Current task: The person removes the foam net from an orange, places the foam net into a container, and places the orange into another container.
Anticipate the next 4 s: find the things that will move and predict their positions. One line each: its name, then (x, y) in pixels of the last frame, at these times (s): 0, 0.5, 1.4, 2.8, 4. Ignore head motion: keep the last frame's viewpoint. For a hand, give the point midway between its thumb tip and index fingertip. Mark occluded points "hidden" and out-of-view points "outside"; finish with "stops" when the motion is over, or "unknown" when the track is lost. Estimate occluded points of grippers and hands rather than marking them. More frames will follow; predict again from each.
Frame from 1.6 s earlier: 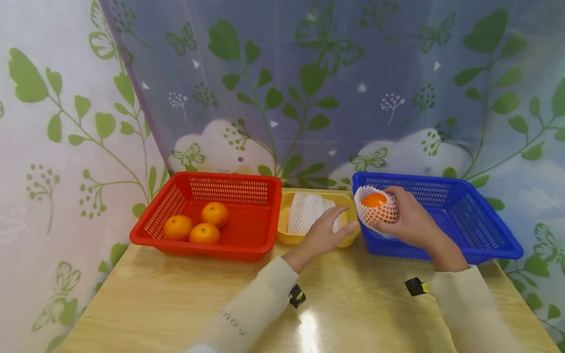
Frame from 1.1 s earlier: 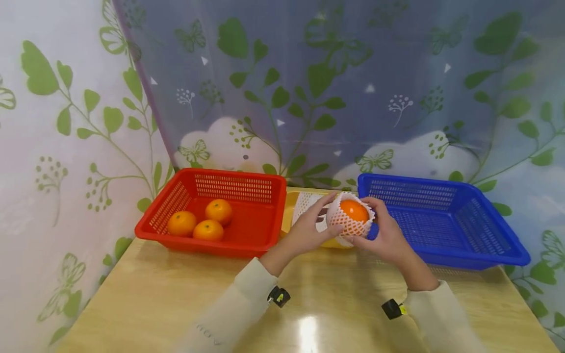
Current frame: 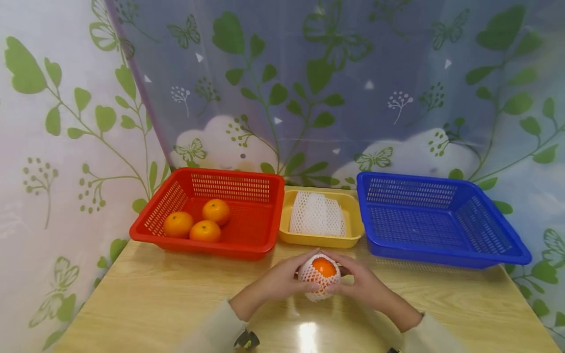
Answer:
orange: (321, 276) (315, 286) stops

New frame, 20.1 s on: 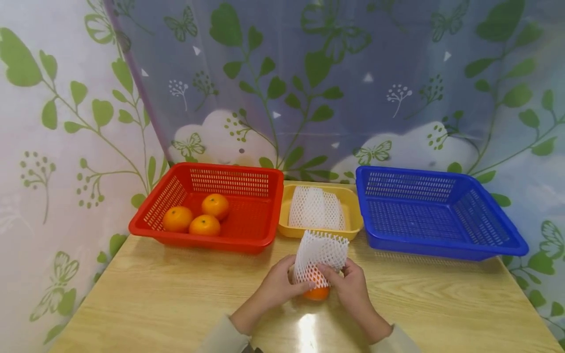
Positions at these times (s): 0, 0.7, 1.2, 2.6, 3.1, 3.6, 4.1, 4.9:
orange: (314, 282) (312, 281) (313, 281) (312, 281) (311, 281) (312, 282) (311, 284) (304, 295)
white foam net: (320, 258) (319, 255) (323, 255) (322, 203) (324, 202) (323, 201) (319, 203) (318, 205)
left hand: (310, 265) (306, 258) (309, 262) (316, 269) (316, 269) (316, 272) (314, 274) (309, 285)
right hand: (319, 256) (317, 261) (318, 261) (324, 210) (331, 200) (328, 201) (319, 207) (314, 208)

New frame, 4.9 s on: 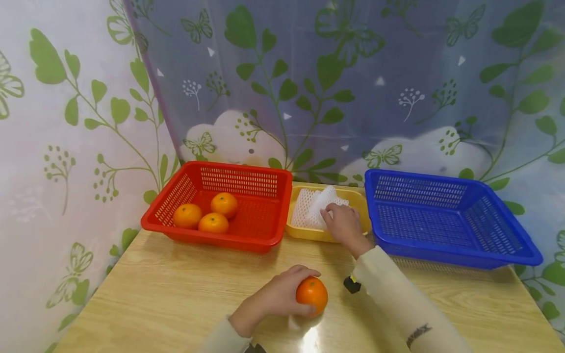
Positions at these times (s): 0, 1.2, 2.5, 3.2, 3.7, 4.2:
orange: (310, 296) (302, 314) (247, 196) (253, 223) stops
left hand: (316, 286) (304, 299) (253, 190) (260, 217) stops
right hand: (322, 209) (282, 217) stops

